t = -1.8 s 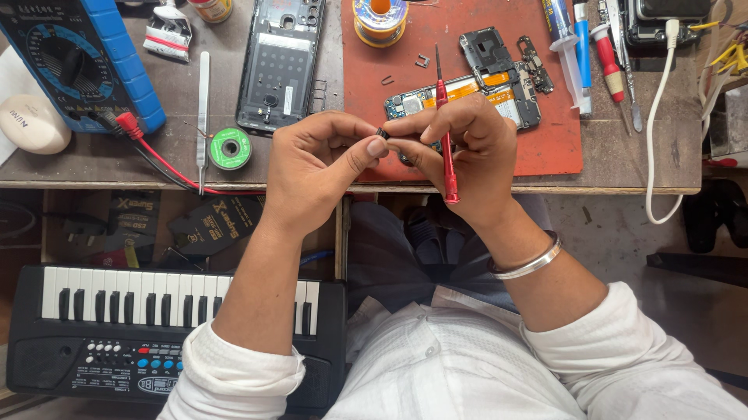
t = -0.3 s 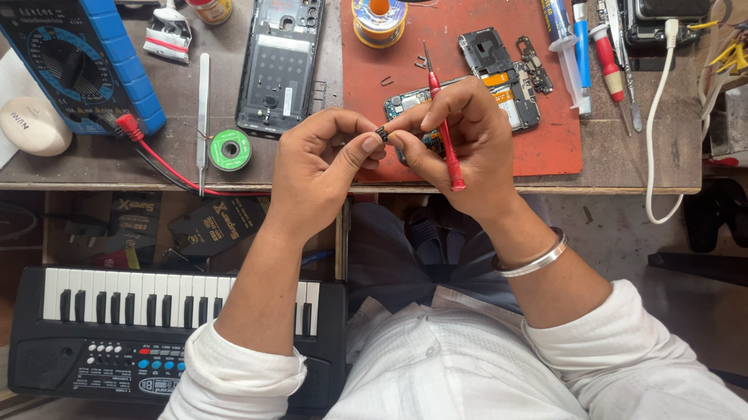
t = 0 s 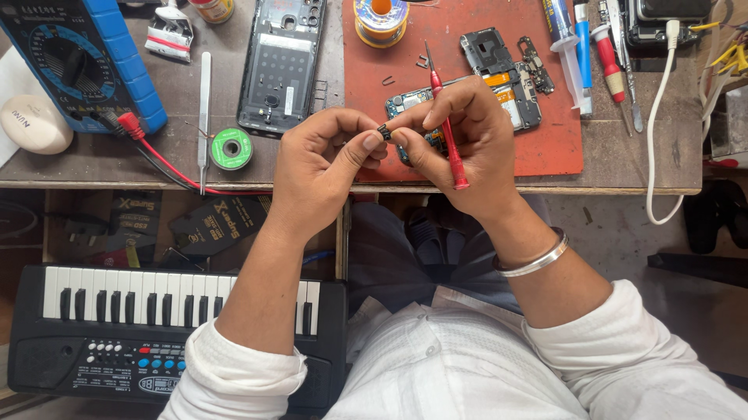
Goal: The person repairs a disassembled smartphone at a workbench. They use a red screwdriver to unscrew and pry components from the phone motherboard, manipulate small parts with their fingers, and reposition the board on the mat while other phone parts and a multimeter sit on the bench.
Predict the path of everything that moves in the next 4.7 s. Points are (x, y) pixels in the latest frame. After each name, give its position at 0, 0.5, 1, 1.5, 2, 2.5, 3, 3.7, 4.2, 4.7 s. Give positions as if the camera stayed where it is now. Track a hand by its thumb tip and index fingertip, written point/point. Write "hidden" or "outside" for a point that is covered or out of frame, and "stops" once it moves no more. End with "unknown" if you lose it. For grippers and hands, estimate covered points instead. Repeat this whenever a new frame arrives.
red screwdriver: (445, 126) (445, 125) (443, 125) (444, 125) (444, 121) (443, 121) (439, 120) (461, 111) (495, 90) (461, 110)
tiny black rubber cap: hidden hidden hidden hidden hidden hidden (379, 124) (375, 122) (370, 87) (370, 87)
right hand: (405, 134)/(437, 116) (405, 134)/(436, 117) (403, 138)/(435, 117) (403, 138)/(436, 117) (404, 131)/(436, 112) (403, 133)/(435, 114) (389, 141)/(427, 115) (414, 114)/(448, 98) (448, 89)/(483, 86) (417, 116)/(449, 101)

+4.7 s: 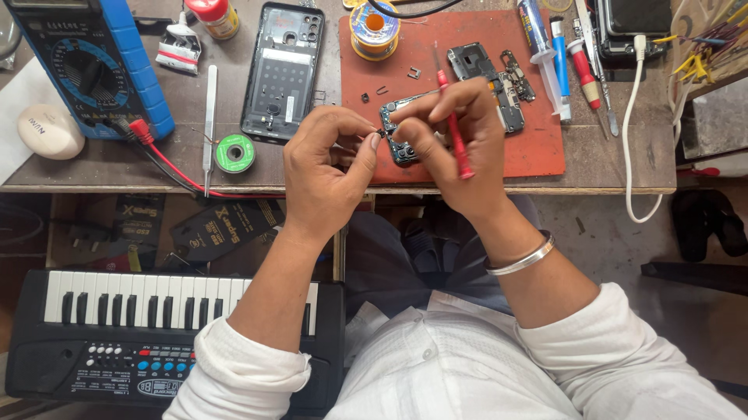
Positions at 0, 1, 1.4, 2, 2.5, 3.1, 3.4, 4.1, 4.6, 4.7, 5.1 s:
red screwdriver: (451, 119) (451, 105) (437, 113) (437, 115) (437, 132) (419, 139) (412, 139) (428, 106) (482, 74) (478, 74) (473, 83)
left hand: (374, 136)/(370, 133) (386, 139)/(372, 118) (385, 140)/(376, 118) (386, 140)/(379, 120) (385, 142)/(387, 122) (370, 138)/(369, 128) (372, 137)/(371, 128) (370, 118)/(370, 106) (374, 114)/(373, 100) (373, 116)/(372, 104) (370, 125)/(370, 118)
right hand: (410, 125)/(440, 111) (405, 119)/(437, 94) (407, 125)/(425, 108) (413, 122)/(424, 111) (416, 140)/(428, 130) (410, 152)/(406, 138) (403, 147)/(402, 136) (413, 98)/(400, 90) (457, 47)/(463, 40) (450, 52)/(458, 43) (447, 70)/(456, 65)

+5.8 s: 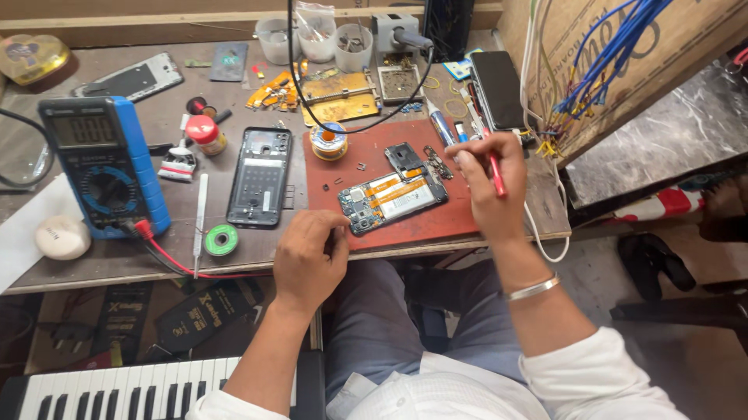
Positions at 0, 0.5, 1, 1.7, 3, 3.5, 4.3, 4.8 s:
red screwdriver: (493, 163) (430, 145) (428, 143) (388, 192) (407, 207) (402, 209) (395, 208) (391, 205)
black motherboard cover: (404, 160) (404, 158) (404, 156) (361, 209) stops
left hand: (339, 228)/(342, 222) (341, 226)/(344, 220) (344, 225)/(347, 218) (346, 224)/(347, 215) (357, 227)/(355, 195) (357, 227)/(350, 192) (356, 226)/(349, 197) (356, 228)/(346, 198)
right hand: (464, 154)/(478, 147) (417, 179)/(420, 148) (415, 177)/(418, 143) (376, 232)/(382, 196) (402, 218)/(398, 204) (387, 221)/(392, 209) (380, 224)/(386, 210) (374, 222)/(381, 208)

